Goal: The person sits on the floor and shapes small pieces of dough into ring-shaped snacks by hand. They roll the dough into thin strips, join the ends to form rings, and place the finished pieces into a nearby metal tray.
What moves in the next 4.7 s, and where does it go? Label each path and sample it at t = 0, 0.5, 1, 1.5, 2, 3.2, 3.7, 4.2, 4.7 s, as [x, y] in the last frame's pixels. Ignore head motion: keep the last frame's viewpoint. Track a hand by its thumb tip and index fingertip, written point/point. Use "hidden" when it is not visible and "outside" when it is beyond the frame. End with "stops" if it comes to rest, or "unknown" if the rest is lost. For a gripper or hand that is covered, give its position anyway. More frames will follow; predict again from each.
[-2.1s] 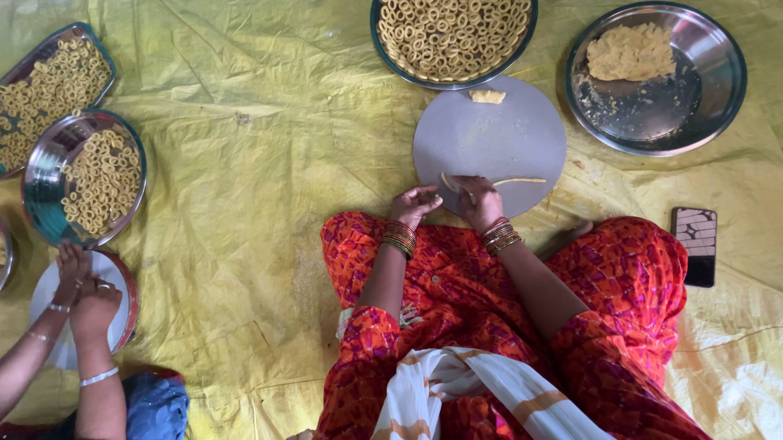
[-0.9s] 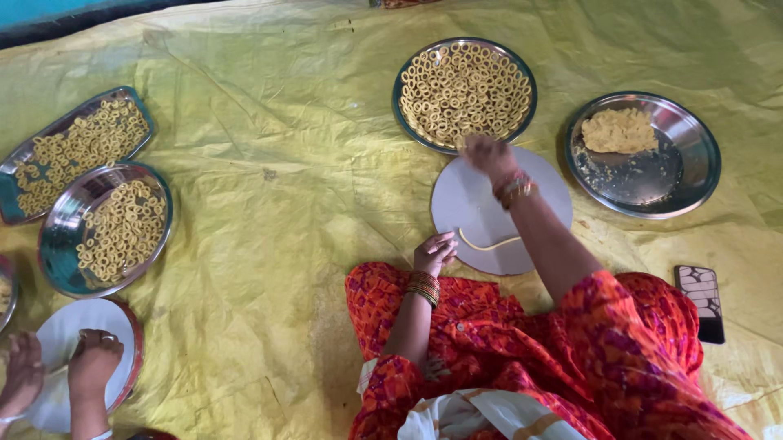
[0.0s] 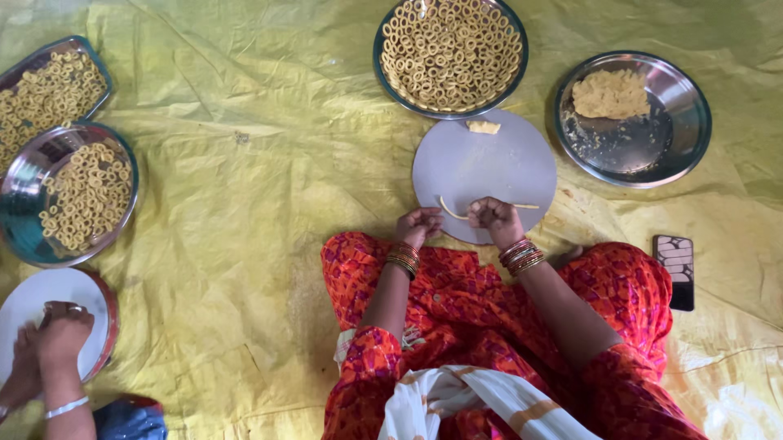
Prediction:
thin dough strip: [471, 218] [504, 195] stops
left hand: [433, 221]/[439, 211] [424, 221]/[425, 210] [472, 223]/[458, 205] [461, 200]/[463, 205] [455, 192]/[463, 209] [466, 216]/[468, 227] [352, 270]/[347, 275] [490, 220]/[490, 218] [465, 209]/[472, 209]
right hand: [479, 205]/[472, 210] [485, 198]/[466, 198] [505, 195]/[471, 181] [500, 203]/[466, 191] [518, 201]/[476, 194] [459, 262]/[474, 228] [517, 203]/[527, 193] [554, 199]/[487, 186] [550, 212]/[492, 192]

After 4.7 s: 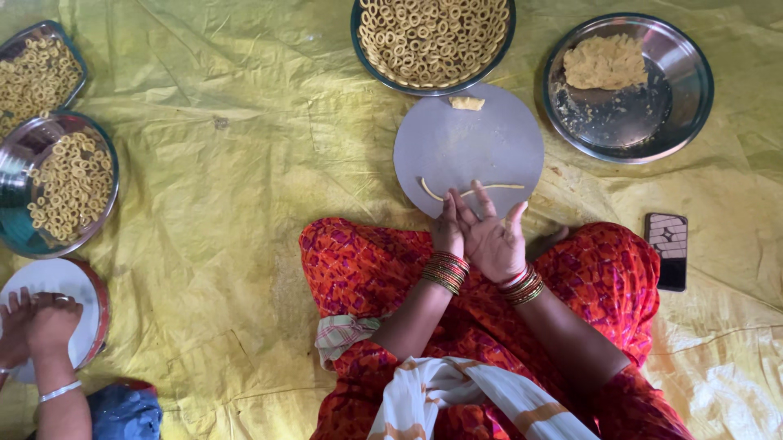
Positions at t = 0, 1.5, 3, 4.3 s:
left hand: [447, 199]/[456, 197] [466, 209]/[466, 199] [505, 221]/[466, 187] [507, 213]/[487, 187]
right hand: [528, 203]/[471, 182] [540, 191]/[486, 173] [543, 179]/[490, 157] [524, 193]/[474, 194]

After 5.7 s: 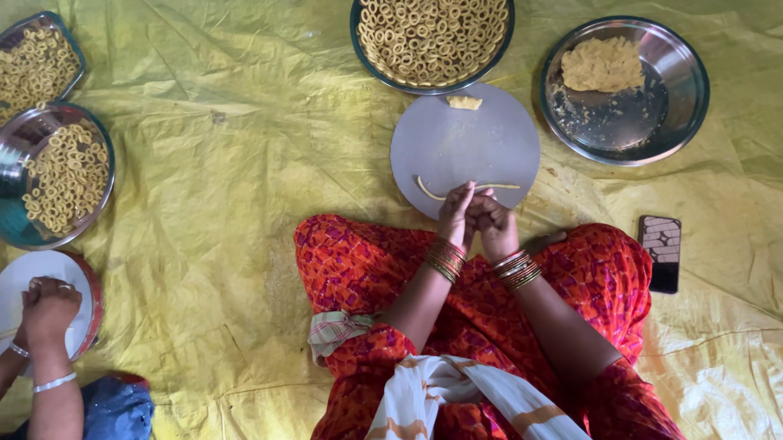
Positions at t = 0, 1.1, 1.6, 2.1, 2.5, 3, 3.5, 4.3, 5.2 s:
thin dough strip: [478, 187] [478, 187] [463, 182] [456, 169] [471, 158] [453, 156] [452, 168] [460, 172] [458, 183]
left hand: [468, 188]/[476, 189] [420, 178]/[429, 174] [417, 180]/[420, 176] [417, 183]/[416, 180] [406, 174]/[407, 167] [395, 164]/[394, 155] [392, 167]/[390, 160] [388, 169]/[387, 160] [419, 192]/[419, 190]
right hand: [478, 215]/[465, 202] [499, 221]/[502, 213] [517, 195]/[517, 172] [514, 195]/[518, 182] [428, 186]/[451, 143] [426, 207]/[451, 164] [419, 222]/[442, 181] [407, 214]/[422, 171] [473, 200]/[471, 183]

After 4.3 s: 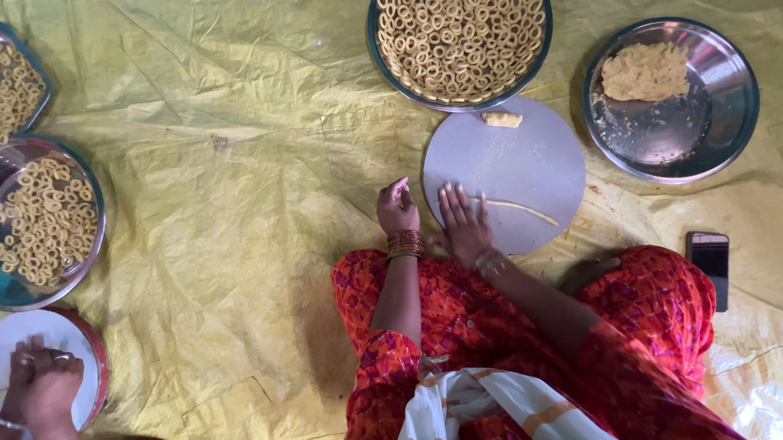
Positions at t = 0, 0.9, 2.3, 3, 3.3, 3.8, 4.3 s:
thin dough strip: [502, 203] [488, 206] [513, 220] [515, 219] [523, 217] [481, 219] [507, 226]
left hand: [405, 189]/[404, 179] [440, 212]/[440, 210] [445, 214]/[440, 206] [451, 225]/[450, 210] [450, 223]/[447, 210] [449, 221]/[447, 207] [451, 216]/[454, 201]
right hand: [430, 238]/[445, 192] [499, 220]/[497, 201] [464, 234]/[462, 222] [465, 227]/[465, 219] [473, 210]/[471, 203] [486, 209]/[479, 197] [473, 219]/[460, 218]

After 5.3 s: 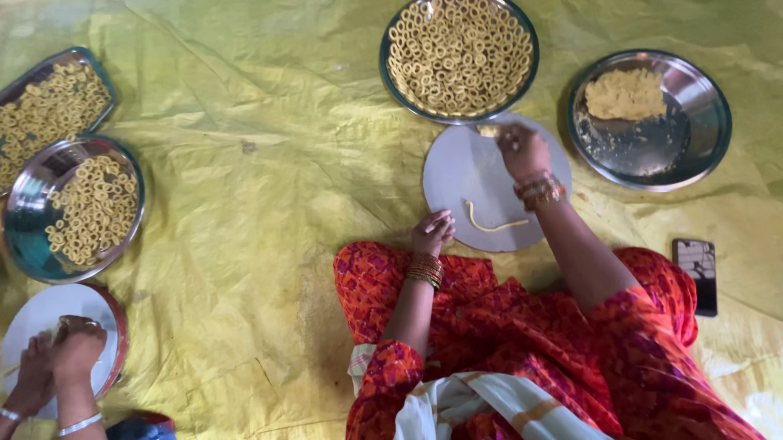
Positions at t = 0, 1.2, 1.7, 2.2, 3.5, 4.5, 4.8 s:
thin dough strip: [489, 230] [479, 222] [471, 226] [468, 225] [487, 220] [485, 213] [485, 213]
left hand: [448, 218]/[448, 211] [462, 225]/[457, 215] [448, 218]/[449, 210] [454, 226]/[454, 216] [459, 227]/[460, 220] [463, 224]/[465, 215] [460, 219]/[464, 216]
right hand: [498, 134]/[499, 128] [479, 225]/[475, 218] [474, 232]/[470, 221] [469, 232]/[467, 228] [489, 214]/[481, 205] [487, 224]/[473, 216] [481, 223]/[473, 218]

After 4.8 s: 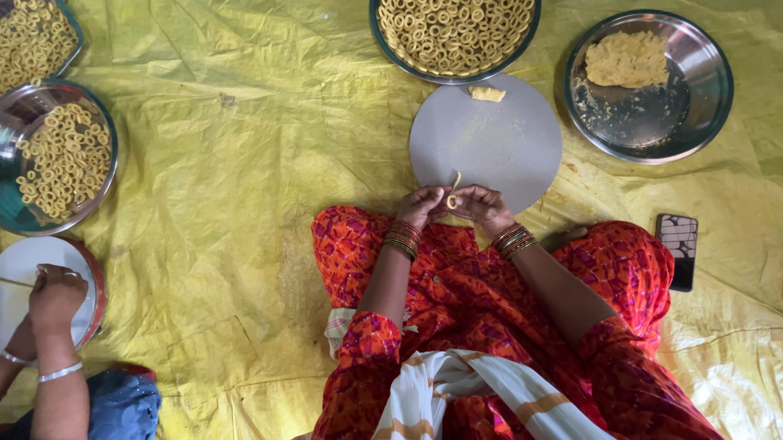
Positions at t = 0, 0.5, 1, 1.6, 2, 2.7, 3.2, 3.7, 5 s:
thin dough strip: [458, 180] [458, 180] [463, 198] [465, 192] [453, 185] [459, 195] [471, 193] [448, 152] [468, 157]
small dough ring: [451, 202] [457, 115] hidden hidden hidden hidden hidden hidden hidden
left hand: [441, 193]/[446, 191] [435, 189]/[436, 185] [446, 190]/[444, 183] [444, 203]/[448, 181] [454, 201]/[460, 189] [446, 190]/[451, 181] [424, 187]/[424, 176] [414, 183]/[418, 167] [417, 178]/[418, 170]
right hand: [461, 199]/[454, 192] [471, 119]/[464, 115] [473, 206]/[476, 192] [478, 193]/[475, 184] [466, 192]/[466, 183] [463, 202]/[464, 191] [467, 224]/[479, 187] [437, 179]/[462, 136] [439, 204]/[456, 157]

